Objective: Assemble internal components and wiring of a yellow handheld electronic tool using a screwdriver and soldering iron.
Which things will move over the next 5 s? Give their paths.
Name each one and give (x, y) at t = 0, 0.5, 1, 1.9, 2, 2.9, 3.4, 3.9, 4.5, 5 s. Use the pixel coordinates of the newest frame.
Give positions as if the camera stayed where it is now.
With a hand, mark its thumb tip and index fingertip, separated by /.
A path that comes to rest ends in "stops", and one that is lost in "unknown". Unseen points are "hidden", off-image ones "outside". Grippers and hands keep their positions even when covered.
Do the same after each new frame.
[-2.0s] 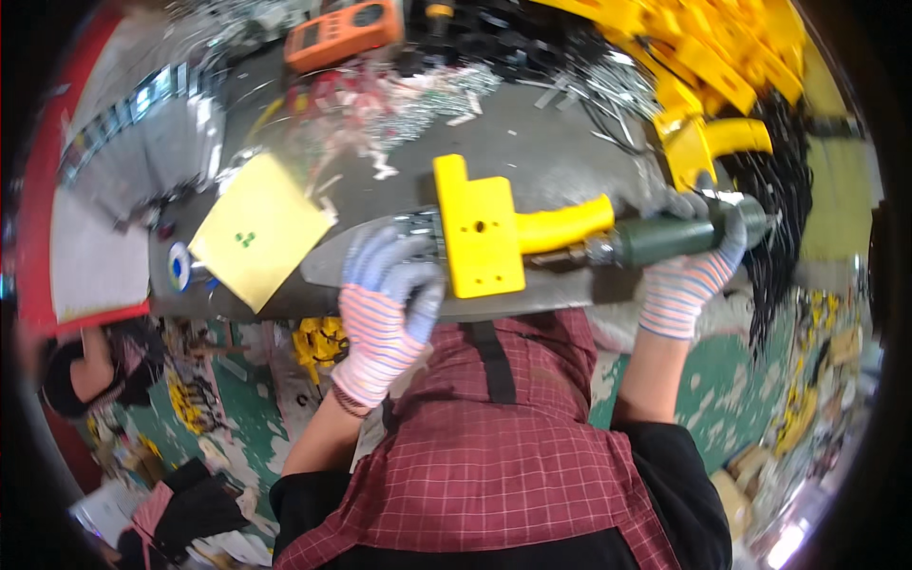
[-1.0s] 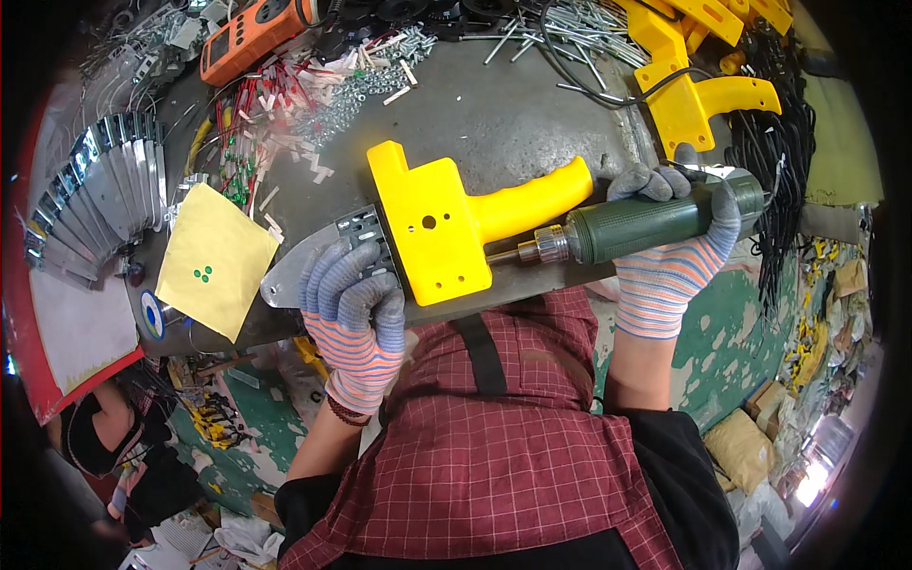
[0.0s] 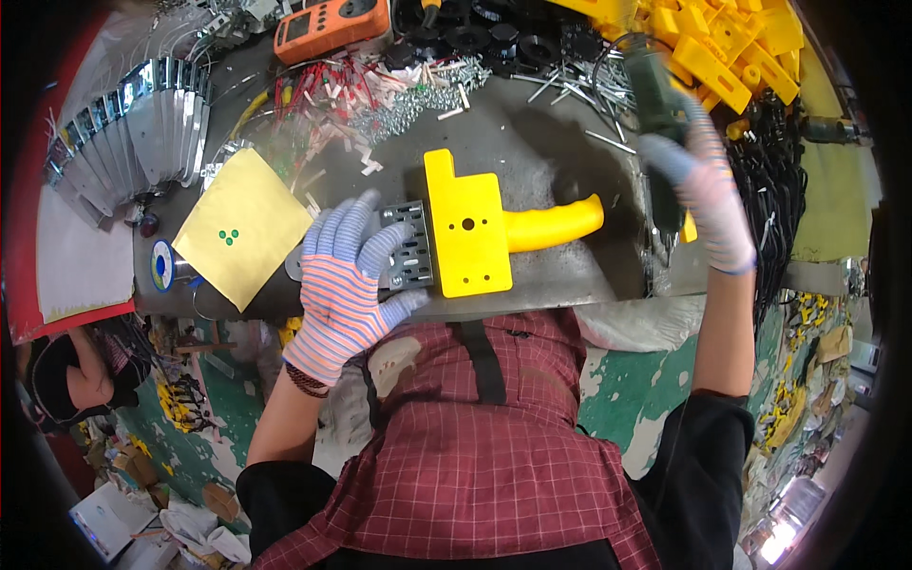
yellow tool housing with metal blade: (453, 232) (466, 256) (483, 231) (485, 241) (472, 239) stops
green electric screwdriver: (658, 135) (622, 128) stops
green LED with wires: hidden hidden hidden hidden hidden hidden (475, 253) (523, 282) (427, 214) (439, 266)
red LED with wires: hidden hidden hidden hidden hidden hidden hidden hidden (377, 78) (408, 144)
left hand: (422, 292)/(396, 230) (382, 266)/(391, 232) (489, 264)/(482, 236) (446, 257)/(438, 227) (399, 223)/(387, 194) (276, 257)/(262, 242) (384, 172)/(400, 148) (348, 77)/(368, 61) (436, 163)/(440, 143) (410, 173)/(425, 147)
right hand: (657, 138)/(659, 97) (577, 216)/(580, 206) (567, 201)/(569, 200) (543, 204)/(542, 188) (546, 205)/(544, 187) (522, 266)/(511, 239) (503, 277)/(493, 252) (542, 300)/(534, 278) (466, 224)/(461, 197) (470, 280)/(469, 267)

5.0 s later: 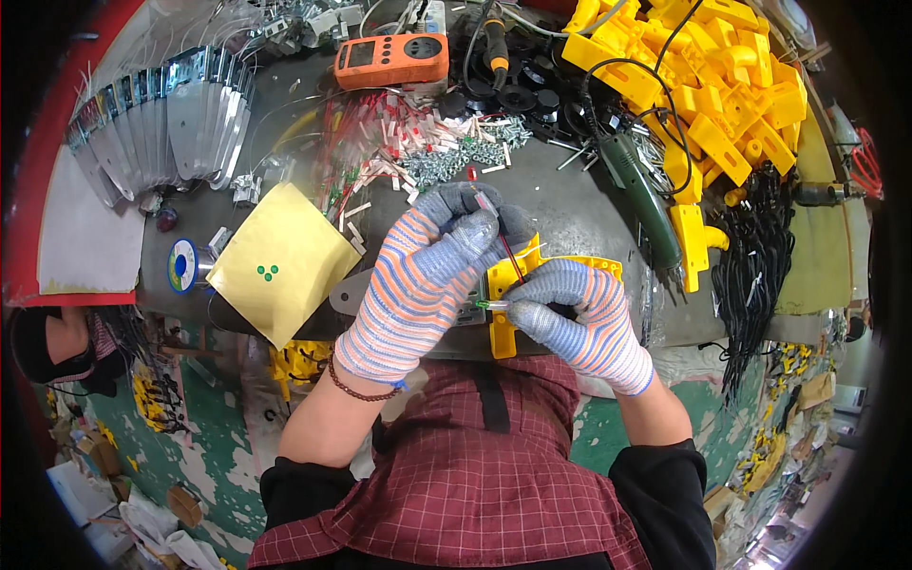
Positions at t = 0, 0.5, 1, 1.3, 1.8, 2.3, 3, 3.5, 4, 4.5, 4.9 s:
yellow tool housing with metal blade: (499, 285) (499, 285) (499, 285) (499, 285) (499, 285) (499, 285) (499, 285) (499, 285) (518, 283) stops
green LED with wires: (490, 305) (553, 200) (552, 204) (573, 192) (537, 236) (524, 243) (510, 250) (520, 245) stops
red LED with wires: (480, 197) (518, 227) (525, 249) (520, 241) (412, 219) (419, 236) (421, 233) (569, 326) (518, 243) stops
left hand: (480, 223)/(493, 201) (490, 250)/(513, 233) (508, 262)/(502, 251) (503, 261)/(497, 251) (406, 240)/(399, 222) (420, 256)/(407, 246) (417, 265)/(407, 251) (550, 363)/(549, 336) (513, 316)/(501, 263) (512, 317)/(500, 270) (510, 315)/(500, 272)
right hand: (513, 319)/(510, 308) (548, 227)/(544, 210) (540, 233)/(541, 229) (563, 220)/(545, 221) (556, 239)/(560, 226) (530, 259)/(528, 244) (528, 258)/(536, 248) (562, 349)/(555, 319) (561, 261)/(551, 241) (547, 256)/(544, 240) (537, 252)/(541, 247)

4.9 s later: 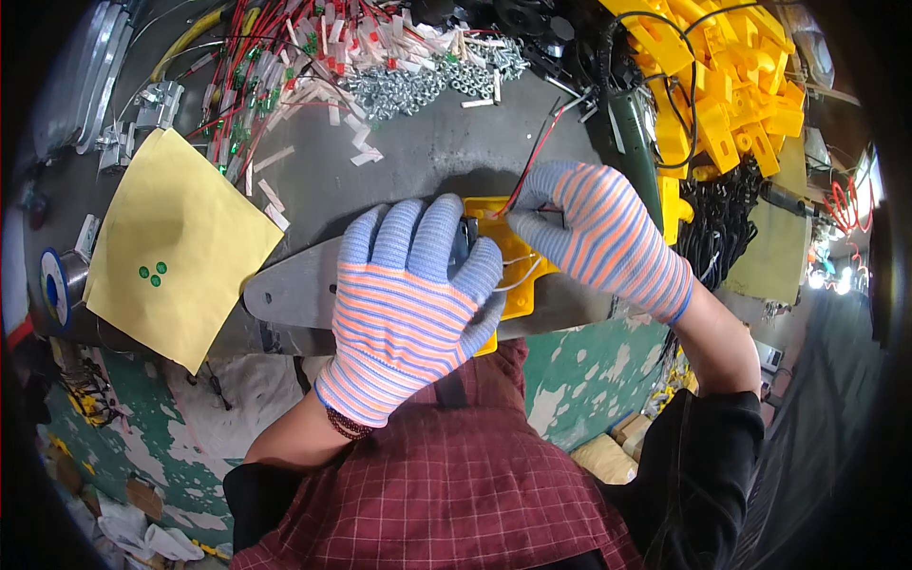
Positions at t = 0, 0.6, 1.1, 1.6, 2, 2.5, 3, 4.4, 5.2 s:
yellow tool housing with metal blade: (504, 259) (489, 264) (502, 273) (515, 353) (506, 365) (499, 370) (500, 369) (531, 270) (513, 289)
red LED with wires: (504, 214) (532, 229) (532, 229) hidden hidden hidden hidden hidden hidden
yellow paper sheet with green dots: (177, 248) (177, 248) (177, 248) (177, 248) (177, 248) (177, 248) (177, 248) (198, 267) (143, 34)
left hand: (484, 298)/(475, 246) (504, 335)/(504, 241) (486, 334)/(495, 231) (505, 400)/(493, 331) (492, 408)/(486, 345) (492, 412)/(490, 357) (489, 408)/(486, 358) (193, 382)/(156, 337) (500, 279)/(501, 247)
right hand: (523, 221)/(525, 213) (592, 254)/(579, 254) (612, 287)/(602, 275) (630, 345)/(611, 315) (516, 386)/(524, 344) (507, 388)/(511, 347) (515, 378)/(518, 342) (562, 234)/(547, 216) (555, 247)/(584, 231)

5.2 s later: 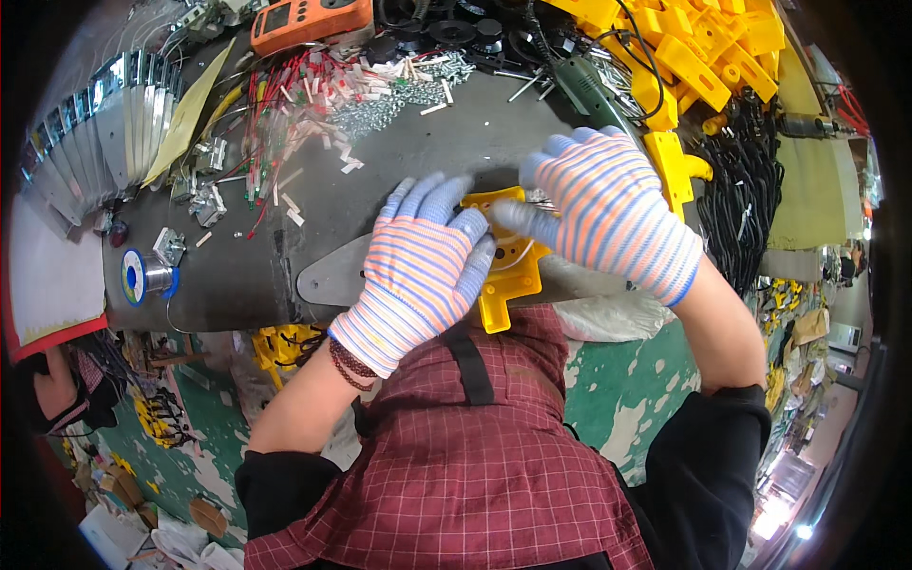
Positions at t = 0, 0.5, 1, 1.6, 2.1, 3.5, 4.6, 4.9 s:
yellow tool housing with metal blade: (502, 256) (519, 264) (511, 265) (507, 263) (488, 256) (497, 262) (491, 271) (491, 271)
left hand: (478, 244)/(472, 215) (512, 226)/(513, 200) (514, 217)/(513, 197) (516, 213)/(513, 196) (474, 209)/(474, 194) (494, 218)/(491, 196) (481, 243)/(471, 221) (475, 264)/(479, 247)
right hand: (516, 204)/(551, 188) (535, 207)/(570, 210) (682, 224)/(685, 194) (641, 204)/(641, 200) (581, 246)/(586, 211) (540, 226)/(542, 206) (523, 210)/(515, 209) (527, 207)/(517, 204)

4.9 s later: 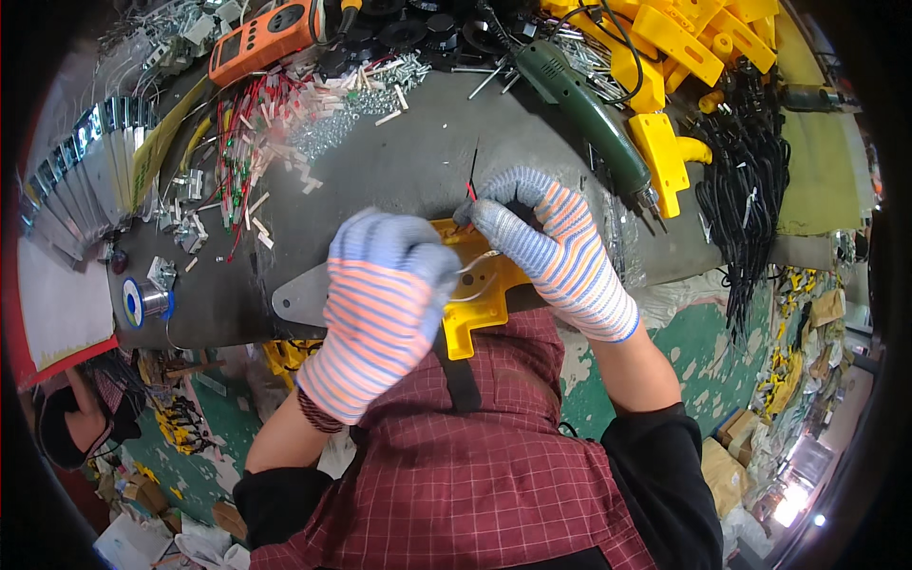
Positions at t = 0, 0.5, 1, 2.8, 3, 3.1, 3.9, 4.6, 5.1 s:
left hand: (438, 277)/(439, 259) (427, 247)/(417, 235) (427, 244)/(420, 234) (467, 270)/(471, 250) (469, 266)/(467, 251) (471, 262)/(469, 246) (470, 264)/(465, 247) (485, 287)/(486, 259) (495, 276)/(492, 245)
right hand: (483, 215)/(477, 210) (454, 258)/(457, 246) (454, 264)/(454, 250) (497, 264)/(503, 255) (507, 245)/(512, 258) (519, 253)/(520, 246) (505, 256)/(509, 235) (534, 267)/(522, 242) (329, 183)/(312, 175)

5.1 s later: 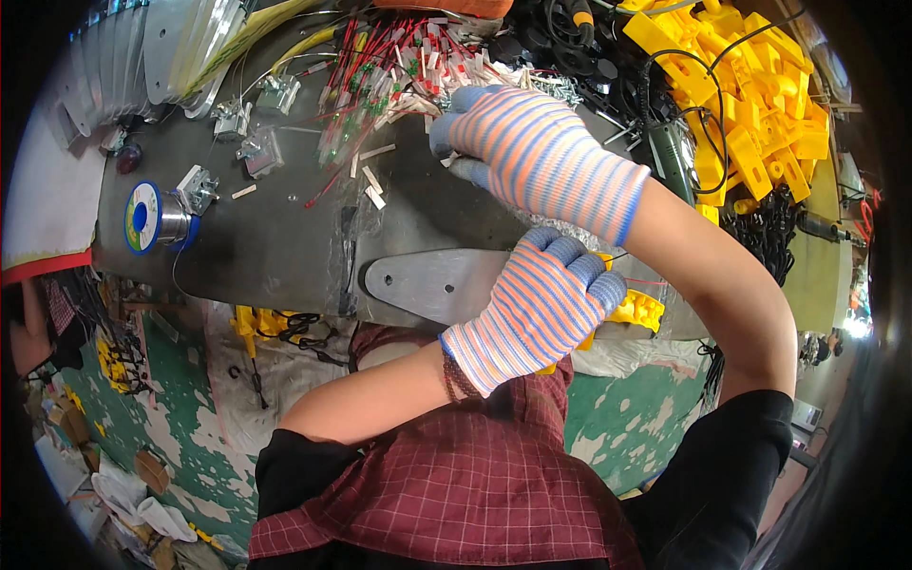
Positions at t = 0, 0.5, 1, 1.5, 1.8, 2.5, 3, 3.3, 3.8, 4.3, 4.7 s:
yellow tool housing with metal blade: (570, 299) (570, 299) (570, 299) (570, 299) (570, 299) (570, 299) (554, 321) (552, 308) (510, 269) (448, 233) (520, 256)
small white insulating sleeve: hidden (636, 187) (626, 283) (623, 287) (614, 283) (593, 290) hidden hidden hidden hidden hidden
black power cord: hidden hidden hidden hidden hidden hidden hidden (790, 325) (758, 312) (766, 307) (820, 315)
left hand: (601, 309)/(609, 283) (598, 296)/(598, 276) (589, 291)/(590, 277) (591, 295)/(591, 279) (585, 290)/(585, 269) (564, 294)/(570, 277) (556, 296)/(560, 270) (546, 296)/(549, 265) (479, 327)/(481, 233) (416, 298)/(394, 194) (475, 370)/(451, 216)
right hand: (473, 165)/(453, 148) (638, 210)/(631, 160) (636, 297)/(637, 285) (628, 297)/(628, 282) (624, 294)/(618, 285) (610, 301)/(603, 284) (592, 298)/(598, 281) (596, 307)/(607, 283) (772, 283)/(782, 283) (764, 279)/(777, 277) (845, 278)/(846, 268)

